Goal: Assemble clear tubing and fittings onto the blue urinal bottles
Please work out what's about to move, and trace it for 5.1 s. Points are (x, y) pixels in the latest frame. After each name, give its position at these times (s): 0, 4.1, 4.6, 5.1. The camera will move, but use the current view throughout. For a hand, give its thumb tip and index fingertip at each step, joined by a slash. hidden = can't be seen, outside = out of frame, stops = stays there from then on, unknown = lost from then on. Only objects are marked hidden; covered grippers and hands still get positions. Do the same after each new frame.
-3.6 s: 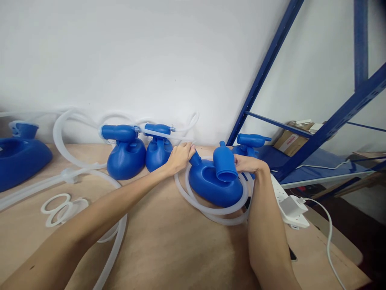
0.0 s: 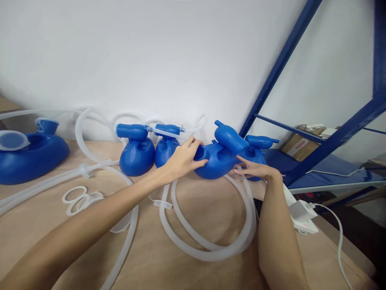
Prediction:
blue urinal bottle: (216, 161) (208, 148) stops
clear corrugated tube: (208, 255) hidden (137, 224) (137, 224)
blue urinal bottle: (166, 152) (170, 156) (171, 168) (176, 166)
blue funnel attachment: (168, 130) (168, 130) (174, 137) (178, 138)

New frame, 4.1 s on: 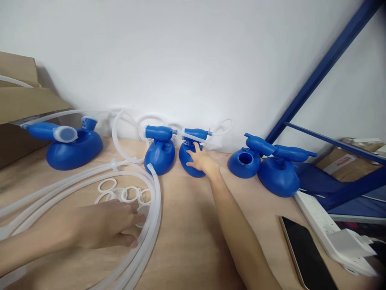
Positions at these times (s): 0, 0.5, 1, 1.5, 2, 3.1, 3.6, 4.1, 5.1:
blue urinal bottle: (192, 160) (197, 174) (199, 171) (198, 168) (198, 178) (201, 190) (201, 191) (200, 189) (198, 189)
blue funnel attachment: (196, 134) (200, 142) (202, 142) (199, 141) (201, 147) (202, 153) stops
clear corrugated tube: (222, 131) (222, 131) (230, 140) (222, 131) (225, 132) (227, 139) stops
translucent round lid: hidden (185, 141) (187, 141) (185, 142) (186, 145) (188, 153) (185, 153) (177, 166) (130, 169)
right hand: (188, 163)/(186, 153) (193, 162)/(188, 153) (210, 173)/(207, 160) (214, 162)/(224, 134) (218, 132)/(221, 126) (192, 162)/(196, 148) (193, 159)/(196, 149) (197, 151)/(200, 146) (193, 153)/(198, 148)

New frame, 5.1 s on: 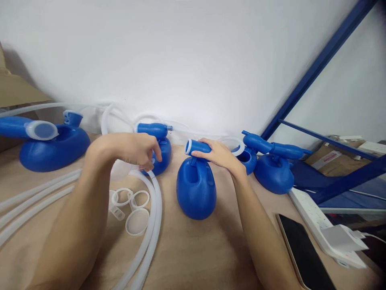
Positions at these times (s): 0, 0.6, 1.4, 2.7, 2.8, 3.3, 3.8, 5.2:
blue urinal bottle: (196, 189) (196, 191) (198, 192) (198, 194) (198, 194) (200, 196) (212, 201) (221, 214)
blue funnel attachment: (200, 148) (201, 150) (201, 152) (201, 153) (201, 153) (200, 153) (206, 162) (221, 176)
translucent round lid: (121, 171) (119, 182) stops
white plastic ring: (189, 147) (190, 147) hidden (139, 221) stops
left hand: (146, 166)/(158, 165) (194, 152)/(186, 150) unknown
right hand: (191, 151)/(195, 146) (192, 160)/(195, 144) (202, 150)/(201, 135) (217, 142)/(215, 147) (218, 142)/(215, 146) (225, 143)/(221, 146) (201, 175)/(201, 152) (217, 185)/(218, 162)

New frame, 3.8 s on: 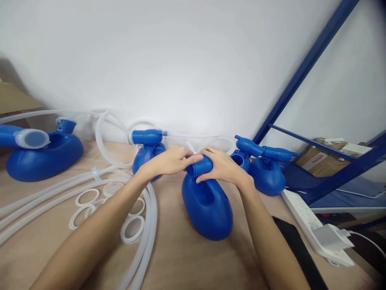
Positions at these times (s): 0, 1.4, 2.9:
blue urinal bottle: (207, 206) (217, 219) (216, 218)
blue funnel attachment: (200, 167) (215, 180) (212, 183)
left hand: (202, 161)/(195, 164) (203, 173)/(211, 169) (200, 158)/(196, 163)
right hand: (196, 180)/(196, 157) (212, 189)/(212, 166) (209, 198)/(209, 169)

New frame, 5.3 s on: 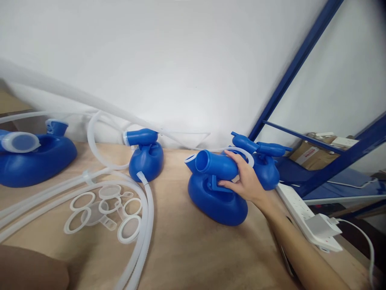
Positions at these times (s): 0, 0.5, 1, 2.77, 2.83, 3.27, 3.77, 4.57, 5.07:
blue funnel attachment: (216, 165) (202, 218) (180, 172) (150, 130) (148, 130) (152, 162) (177, 155) (224, 175) (221, 177)
clear corrugated tube: hidden hidden (138, 157) (220, 148) (219, 148) (216, 146) (212, 144) stops
right hand: (215, 182)/(222, 150) (211, 246)/(204, 183) (181, 203)/(191, 142) (263, 142)/(287, 165) (278, 140)/(299, 163) unknown

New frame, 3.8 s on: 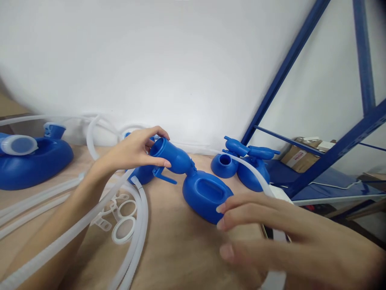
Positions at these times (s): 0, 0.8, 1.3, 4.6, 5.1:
blue funnel attachment: (172, 157) (217, 176) (215, 179) (220, 171) (220, 171)
clear corrugated tube: (211, 151) (211, 151) (211, 151) (211, 151) (199, 136)
left hand: (174, 164)/(167, 142) (221, 195)/(214, 176) (205, 173)/(203, 154) (124, 166)/(134, 168) (182, 228)/(180, 233)
right hand: outside/(218, 254) (222, 191)/(219, 188) (223, 193)/(207, 180) (241, 176)/(244, 171) (256, 167)/(252, 156)

